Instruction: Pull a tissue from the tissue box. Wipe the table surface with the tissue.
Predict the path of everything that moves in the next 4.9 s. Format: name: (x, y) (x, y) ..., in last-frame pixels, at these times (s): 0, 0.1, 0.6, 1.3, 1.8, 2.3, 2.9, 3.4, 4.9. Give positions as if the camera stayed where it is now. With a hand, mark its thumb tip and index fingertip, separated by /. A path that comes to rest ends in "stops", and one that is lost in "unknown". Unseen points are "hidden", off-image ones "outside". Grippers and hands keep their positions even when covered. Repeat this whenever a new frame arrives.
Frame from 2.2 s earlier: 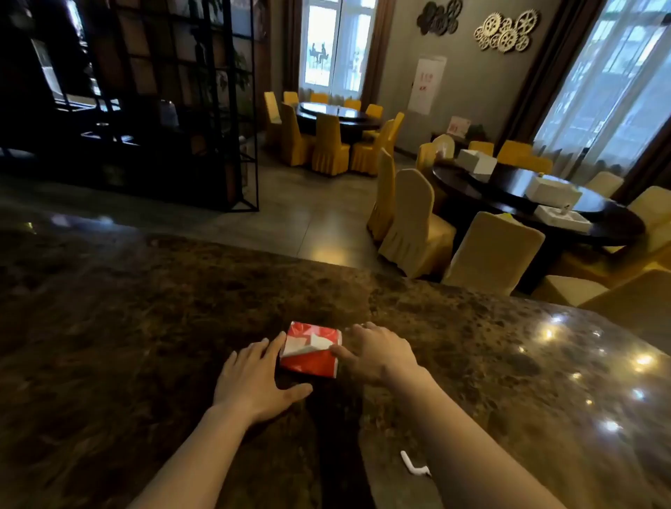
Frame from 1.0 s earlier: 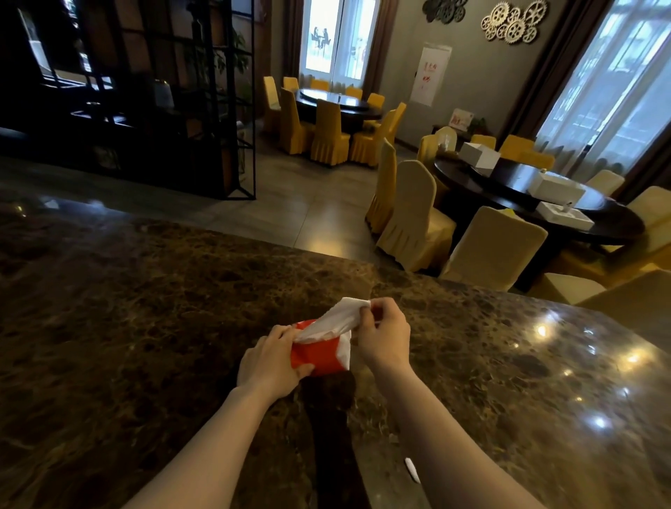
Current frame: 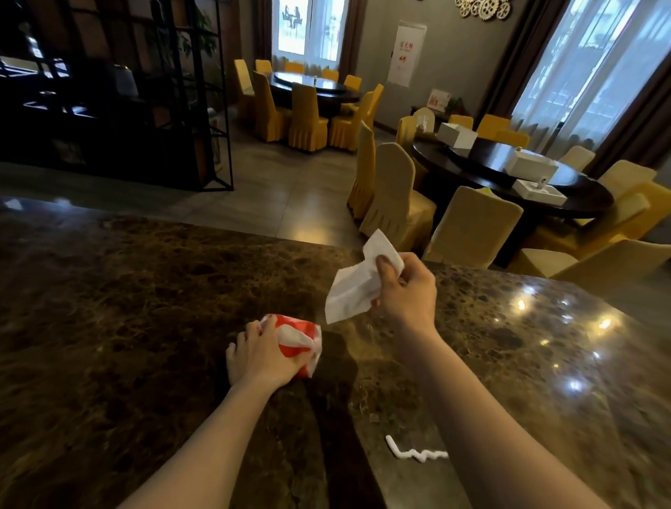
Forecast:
red and white tissue pack: (294, 344) (287, 342) (279, 345) stops
white tissue: (362, 279) (375, 293) (431, 388) (472, 438) (484, 442) (470, 450) (412, 451) (441, 459) (504, 473)
left hand: (317, 349)/(271, 309) (311, 340)/(259, 300) (364, 461)/(334, 379) (365, 491)/(328, 390) (367, 492)/(327, 388) (368, 493)/(327, 387) stops
right hand: (384, 255)/(380, 258) (401, 269)/(395, 269) (435, 407)/(427, 390) (445, 463)/(440, 427) (455, 469)/(456, 428) (455, 474)/(449, 459) (414, 489)/(395, 479) (426, 478)/(416, 477) (498, 494)/(487, 471)

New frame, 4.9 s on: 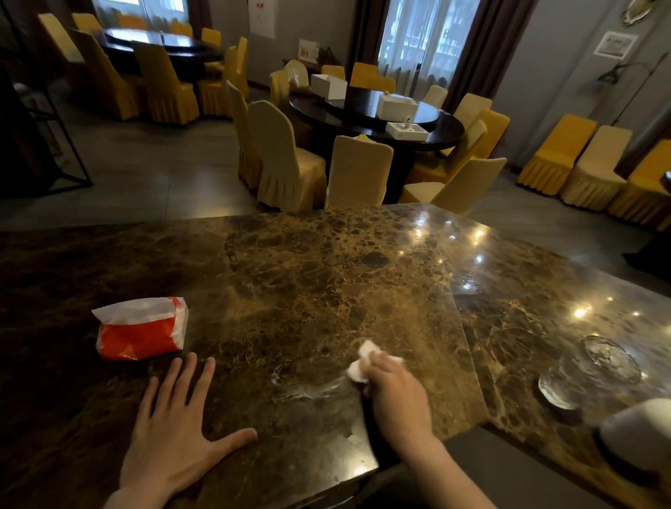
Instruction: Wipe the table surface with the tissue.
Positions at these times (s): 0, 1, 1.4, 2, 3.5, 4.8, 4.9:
white tissue: (369, 362) (322, 387) (399, 356) (358, 356) (407, 356) (290, 363) (236, 391)
right hand: (368, 380)/(359, 366) (337, 394)/(317, 386) (414, 352)/(409, 348) (363, 375)/(355, 348) (416, 369)/(408, 371) (301, 373)/(290, 372) (249, 405)/(238, 400)

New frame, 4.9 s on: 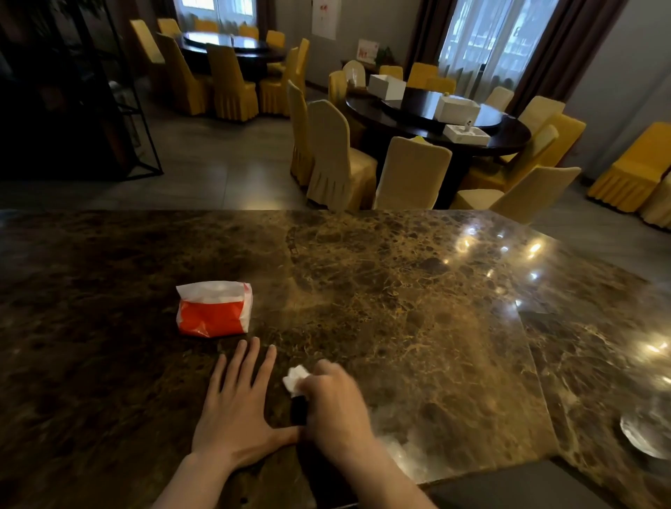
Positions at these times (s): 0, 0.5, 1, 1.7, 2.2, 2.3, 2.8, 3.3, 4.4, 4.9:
white tissue: (297, 380) (324, 371) (311, 384) (374, 363) (418, 364) (396, 367) (431, 364) (428, 365) (420, 378) (303, 381)
right hand: (308, 395)/(298, 389) (336, 386)/(320, 354) (317, 383)/(313, 394) (385, 368)/(374, 366) (431, 374)/(420, 373) (406, 372)/(399, 375) (445, 376)/(432, 372) (439, 382)/(426, 369) (425, 382)/(416, 384) (312, 389)/(299, 383)

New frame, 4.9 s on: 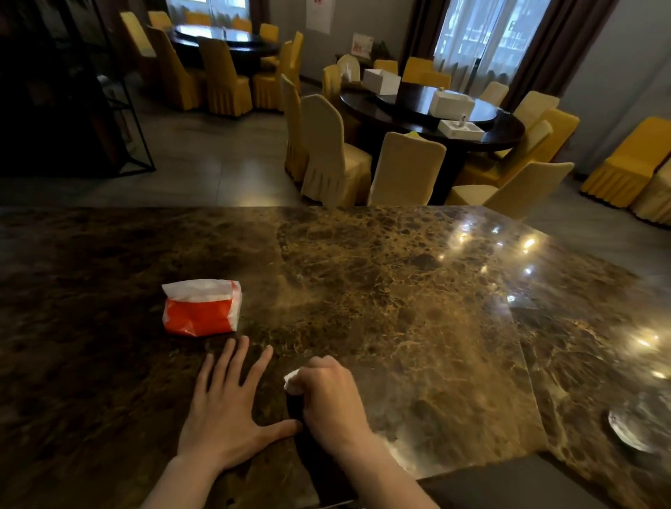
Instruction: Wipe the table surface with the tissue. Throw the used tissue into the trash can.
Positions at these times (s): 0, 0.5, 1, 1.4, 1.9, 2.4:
white tissue: (291, 380) (372, 390) (333, 429) outside outside outside
left hand: (300, 419)/(266, 340) (300, 420)/(266, 340) (276, 433)/(240, 353) (212, 465)/(166, 391) (202, 470)/(158, 400) (202, 470)/(158, 403)
right hand: (301, 387)/(287, 382) (377, 392)/(373, 362) (334, 428)/(326, 406) outside/(243, 502) outside outside

